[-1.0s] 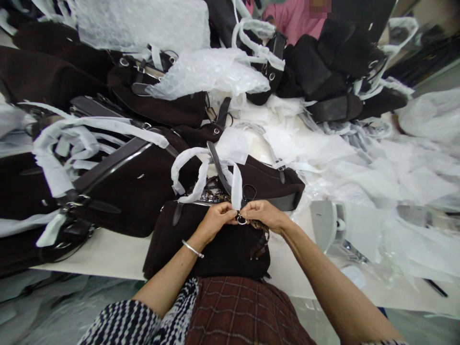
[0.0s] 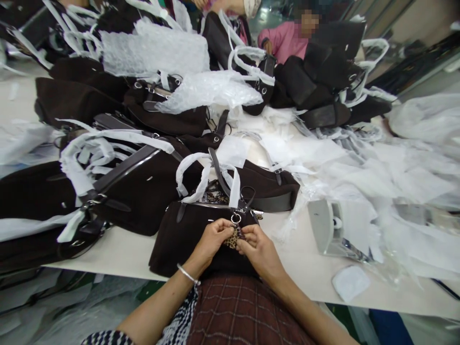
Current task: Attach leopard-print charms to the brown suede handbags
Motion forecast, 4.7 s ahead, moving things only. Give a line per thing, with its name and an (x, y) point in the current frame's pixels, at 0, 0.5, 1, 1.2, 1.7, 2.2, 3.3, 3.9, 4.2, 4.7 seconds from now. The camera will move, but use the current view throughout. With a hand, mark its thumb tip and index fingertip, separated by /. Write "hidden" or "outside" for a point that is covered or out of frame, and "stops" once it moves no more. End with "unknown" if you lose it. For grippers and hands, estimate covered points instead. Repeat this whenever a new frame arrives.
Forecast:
leopard-print charm with ring and braided cord: (233, 238) (235, 241) (232, 232) (231, 234) (230, 233) (227, 224) (227, 224) (227, 224) (227, 224) (229, 230)
left hand: (235, 229)/(235, 230) (234, 235)/(238, 232) (228, 220)/(230, 220) (235, 220)/(232, 219) (232, 223)/(229, 218) (283, 251)/(294, 245) (284, 242)/(292, 244) (248, 227)/(253, 238) (264, 248)/(265, 266) (230, 227)/(229, 224)
right hand: (238, 241)/(241, 235) (242, 252)/(242, 248) (231, 263)/(225, 257) (230, 276)/(227, 270) (287, 241)/(291, 241) (296, 257)/(296, 245) (287, 258)/(287, 255) (282, 251)/(280, 251) (255, 244)/(253, 247) (247, 221)/(249, 224)

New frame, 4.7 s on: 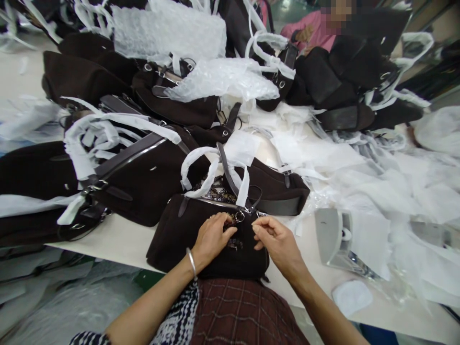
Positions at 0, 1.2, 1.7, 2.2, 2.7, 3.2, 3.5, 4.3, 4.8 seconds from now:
left hand: (234, 228)/(232, 225) (232, 228)/(237, 223) (231, 227)/(236, 223) (231, 220)/(236, 224) (231, 216)/(230, 223) (228, 212)/(231, 217) (237, 219)/(237, 217) (234, 220)/(234, 221) (234, 219)/(234, 221)
right hand: (254, 225)/(254, 228) (243, 228)/(241, 225) (241, 226)/(242, 226) (239, 223)/(241, 224) (238, 223)/(239, 224) (238, 223)/(235, 225) (242, 217)/(239, 218) (240, 222)/(240, 230) (238, 222)/(238, 230)

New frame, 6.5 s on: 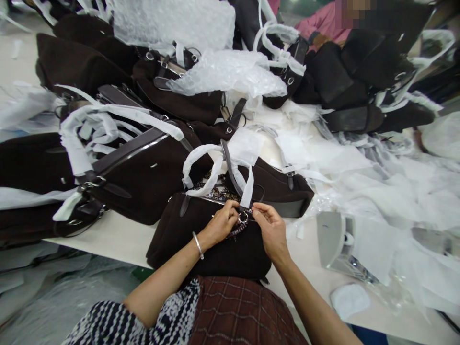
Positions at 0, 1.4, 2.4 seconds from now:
left hand: (237, 217)/(241, 209) (242, 215)/(241, 208) (239, 214)/(240, 221)
right hand: (254, 210)/(254, 206) (248, 216)/(245, 218) (250, 214)/(243, 211)

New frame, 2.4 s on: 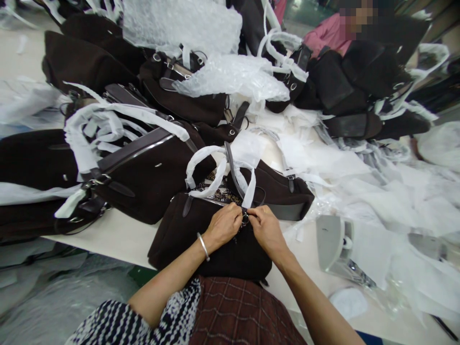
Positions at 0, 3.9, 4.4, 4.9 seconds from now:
brown suede handbag with white-wrapped handles: (210, 238) (204, 190) stops

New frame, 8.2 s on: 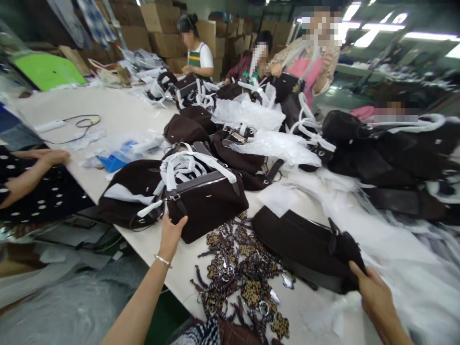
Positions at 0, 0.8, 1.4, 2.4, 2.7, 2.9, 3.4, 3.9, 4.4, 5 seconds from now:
brown suede handbag with white-wrapped handles: hidden (275, 274) (249, 243) (257, 279) (246, 271) (243, 273) stops
leopard-print charm with ring and braided cord: hidden hidden hidden (310, 283) (298, 282) (300, 277) (335, 324) (271, 306) (270, 300) (286, 308)

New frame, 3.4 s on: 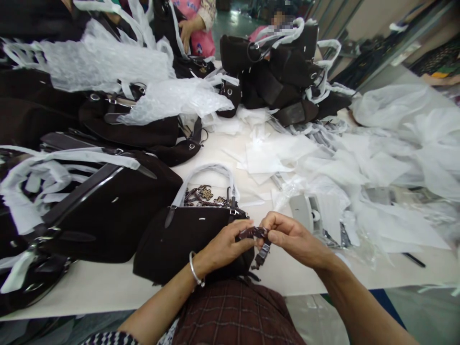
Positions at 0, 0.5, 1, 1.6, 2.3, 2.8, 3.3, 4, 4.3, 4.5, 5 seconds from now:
leopard-print charm with ring and braided cord: (259, 241) (219, 259) (212, 259) (222, 258) (216, 242) (220, 249) (217, 245) (227, 245) (231, 240) (236, 238) (237, 229)
left hand: (256, 243)/(259, 231) (225, 243)/(230, 242) (214, 241)/(220, 242) (215, 236)/(214, 223) (209, 243)/(210, 251) (217, 230)/(222, 228) (219, 234)/(224, 233) (223, 238)/(228, 236) (220, 225)/(224, 225) (222, 211)/(225, 208) (231, 206)/(232, 208)
right hand: (270, 233)/(268, 236) (256, 240)/(256, 239) (229, 237)/(233, 242) (226, 253)/(230, 257) (234, 226)/(234, 226) (224, 228)/(226, 232) (231, 227)/(229, 222) (235, 227)/(234, 229) (240, 223)/(240, 229) (241, 218)/(241, 225) (243, 211)/(242, 217)

